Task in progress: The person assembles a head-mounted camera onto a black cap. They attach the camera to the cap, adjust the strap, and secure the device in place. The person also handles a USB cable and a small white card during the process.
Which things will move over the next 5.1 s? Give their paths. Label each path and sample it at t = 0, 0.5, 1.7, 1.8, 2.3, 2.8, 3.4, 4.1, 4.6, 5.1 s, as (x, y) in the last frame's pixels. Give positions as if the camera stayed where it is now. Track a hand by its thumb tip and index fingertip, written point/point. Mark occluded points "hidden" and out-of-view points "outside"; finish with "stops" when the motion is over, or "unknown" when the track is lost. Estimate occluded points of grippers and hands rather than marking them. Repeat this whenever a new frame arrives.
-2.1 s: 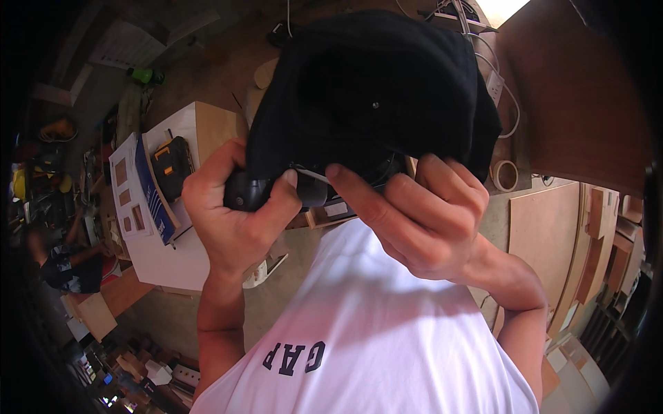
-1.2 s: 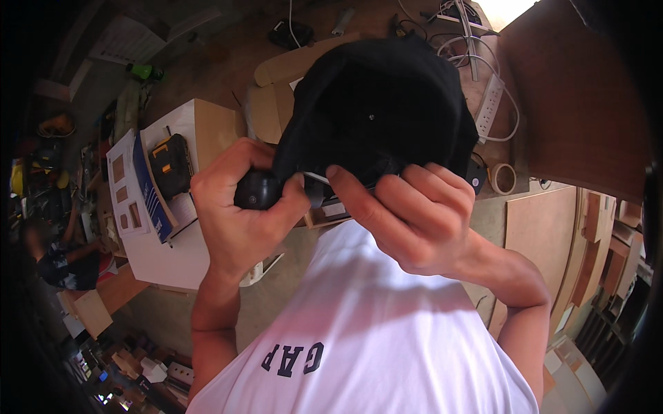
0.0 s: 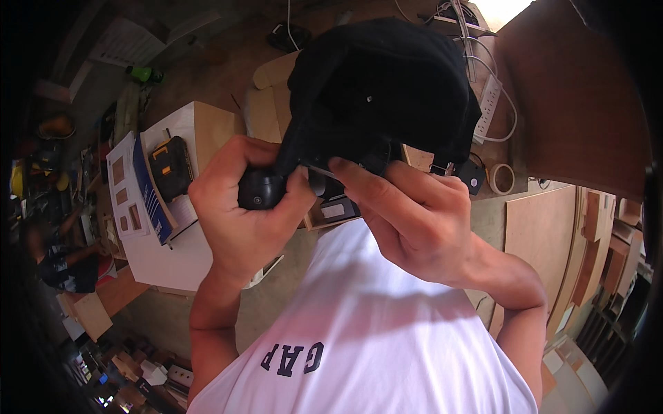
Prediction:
black cap with mounted camera: (373, 99) (364, 105) (360, 98) (353, 94) (275, 109) (274, 115) (347, 138) (333, 118) (338, 118) (319, 150)
thin metal screwdriver: (324, 172) (327, 169) (349, 170) (348, 182) (408, 72) (401, 63) hidden hidden hidden hidden
left hand: (299, 167)/(274, 169) (296, 167)/(280, 165) (296, 157)/(281, 153) (286, 150)/(271, 151) (247, 158)/(241, 150) (264, 183)/(251, 179) (300, 79)/(271, 49) (293, 161)/(321, 136) (270, 129)/(296, 131) (229, 101)/(273, 76)
right hand: (365, 190)/(335, 164) (352, 183)/(328, 161) (370, 182)/(347, 188) (375, 196)/(355, 192) (421, 91)/(419, 81) (407, 63)/(403, 54) (404, 84)/(366, 55) (370, 83)/(347, 83) (371, 98)/(345, 94) (321, 215)/(298, 158)

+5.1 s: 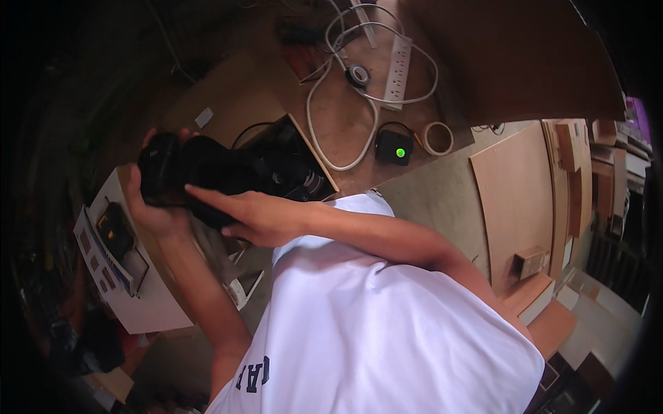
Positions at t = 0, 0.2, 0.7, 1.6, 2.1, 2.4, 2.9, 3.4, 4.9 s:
black cap with mounted camera: (212, 179) (225, 193) (206, 223) (168, 182) (184, 169) (188, 170) (183, 166) (182, 167) (200, 159)
black battery pack: hidden hidden hidden (290, 173) (208, 152) (207, 152) (201, 153) (205, 153) (239, 158)
left hand: (125, 169)/(160, 127) (139, 198)/(171, 140) (128, 240)/(137, 202) (153, 206)/(128, 158) (179, 187)/(154, 136) (186, 184)/(159, 132) (186, 167)/(175, 123) (198, 174)/(178, 125) (232, 171)/(219, 145)
right hand: (232, 237)/(197, 193) (296, 220)/(271, 184) (393, 170)/(395, 121) (300, 183)/(287, 156) (196, 159)/(198, 114) (197, 158)/(200, 112) (200, 188)/(194, 116) (215, 193)/(193, 121) (241, 192)/(235, 118)

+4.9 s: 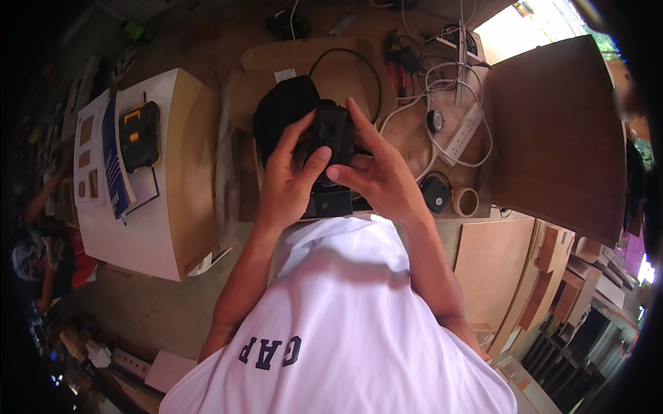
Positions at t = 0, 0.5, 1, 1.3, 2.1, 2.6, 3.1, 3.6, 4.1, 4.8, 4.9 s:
black cap with mounted camera: (296, 117) (291, 119) (286, 121) (290, 117) (293, 115) (291, 114) (291, 112) (281, 120) (274, 126) (287, 118) (287, 116)
black battery pack: (338, 140) (325, 146) (308, 153) (309, 156) (316, 164) (315, 155) (312, 149) (294, 159) (279, 169) (299, 157) (314, 152)
left hand: (328, 148)/(318, 114) (305, 148)/(301, 110) (272, 152)/(278, 131) (274, 150)/(277, 133) (293, 156)/(294, 133) (296, 157)/(291, 125) (318, 167)/(291, 122) (316, 162)/(283, 137) (303, 164)/(273, 150) (313, 164)/(282, 136) (312, 171)/(287, 134)
right hand: (328, 173)/(351, 101) (318, 179)/(331, 105) (310, 184)/(312, 112) (307, 188)/(308, 113) (311, 202)/(318, 119) (307, 194)/(323, 112) (305, 192)/(315, 109) (298, 207)/(316, 116) (292, 214)/(291, 130) (294, 200)/(309, 114) (298, 193)/(320, 107)

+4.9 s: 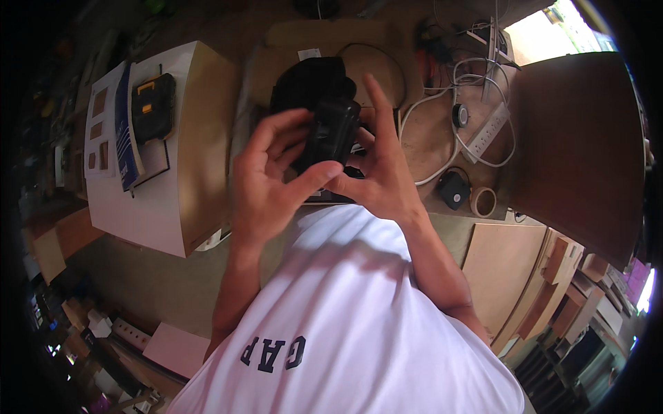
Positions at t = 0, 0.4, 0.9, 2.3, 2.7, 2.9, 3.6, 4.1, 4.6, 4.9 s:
black cap with mounted camera: (310, 93) (313, 93) (323, 94) (327, 110) (326, 106) (327, 107) (342, 164) (353, 165) (347, 144) (339, 98)
black battery pack: (336, 132) (332, 138) (334, 135) (355, 148) (354, 140) (354, 140) (320, 95) (321, 96) (324, 114) (325, 144)
left hand: (333, 153)/(308, 112) (316, 142)/(306, 110) (311, 145)/(304, 114) (329, 184)/(314, 142) (323, 169)/(309, 134) (321, 168)/(307, 132) (284, 101)/(279, 77) (285, 111)/(277, 80) (290, 153)/(272, 89) (276, 192)/(269, 119)
right hand: (315, 175)/(346, 87) (312, 181)/(342, 85) (312, 186)/(345, 80) (381, 158)/(364, 105) (378, 157)/(360, 91) (382, 159)/(363, 92) (335, 82)/(343, 98) (333, 85)/(343, 102) (358, 122)/(349, 97) (363, 163)/(358, 106)

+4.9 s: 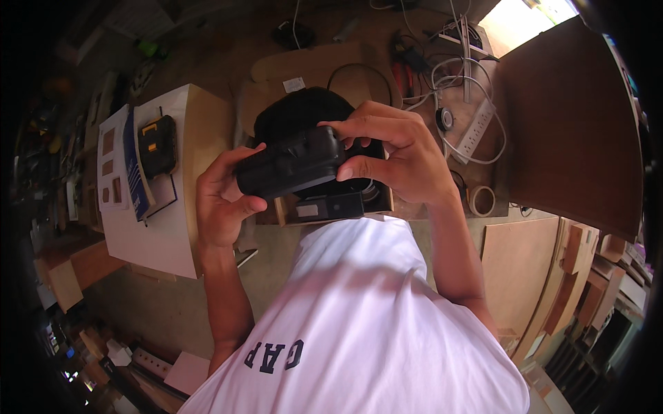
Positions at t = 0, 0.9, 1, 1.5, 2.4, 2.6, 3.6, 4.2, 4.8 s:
black cap with mounted camera: (306, 124) (305, 130) (310, 130) (302, 158) (316, 94) stops
black battery pack: (292, 166) (299, 168) (303, 167) (281, 158) (287, 68) (293, 71) (293, 71) hidden hidden
coiled white USB cable: hidden hidden hidden (341, 165) (350, 170) (351, 170) (352, 183) (388, 159) (437, 153)
blue and black cable: hidden hidden hidden hidden (315, 150) (315, 150) (344, 138) (362, 152) (362, 152)
left hand: (265, 211)/(255, 150) (271, 205)/(265, 152) (276, 203)/(273, 152) (297, 179)/(282, 148) (281, 55)/(282, 62) (288, 59)/(285, 68) (300, 112)/(316, 118) (298, 144)/(292, 139) (320, 168)/(307, 150)
right hand: (335, 178)/(323, 129) (343, 180)/(335, 137) (346, 176)/(336, 136) (310, 142)/(304, 110) (354, 188)/(356, 172) (357, 181)/(357, 170) (365, 179)/(364, 158) (404, 156)/(400, 156) (447, 153)/(446, 144)

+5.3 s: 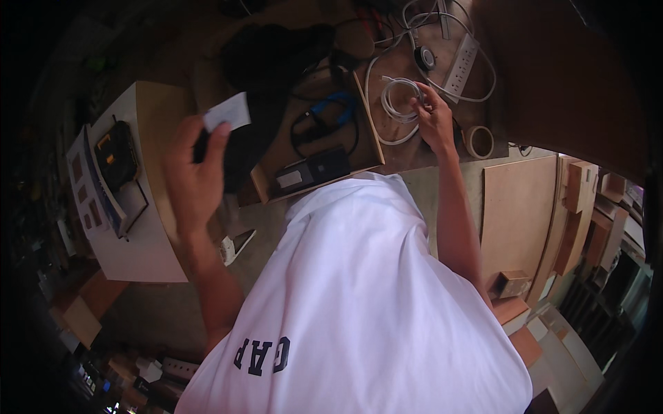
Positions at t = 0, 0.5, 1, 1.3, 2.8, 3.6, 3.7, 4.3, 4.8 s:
coiled white USB cable: (403, 99) (414, 95) (421, 93) (422, 98) (408, 105) stops
black mesh bag with strap and white tag: (247, 135) (171, 188) (146, 200) (195, 176) (110, 306) (190, 172) (204, 156) (287, 84) (323, 86)
left hand: (224, 124)/(215, 122) (98, 232)/(77, 218) (93, 230)/(94, 220) (136, 154)/(139, 150) (171, 142)/(161, 104) (446, 74)/(455, 30) (431, 8)/outside (130, 52)/(144, 8) (270, 50)/(250, 46)
right hand: (411, 97)/(413, 84) (438, 97)/(427, 88) (448, 99)/(438, 90) (445, 98)/(437, 88) (345, 133)/(352, 96) (271, 35)/(282, 28) (329, 32)/(338, 26) (517, 215)/(522, 200) (531, 172)/(528, 166)

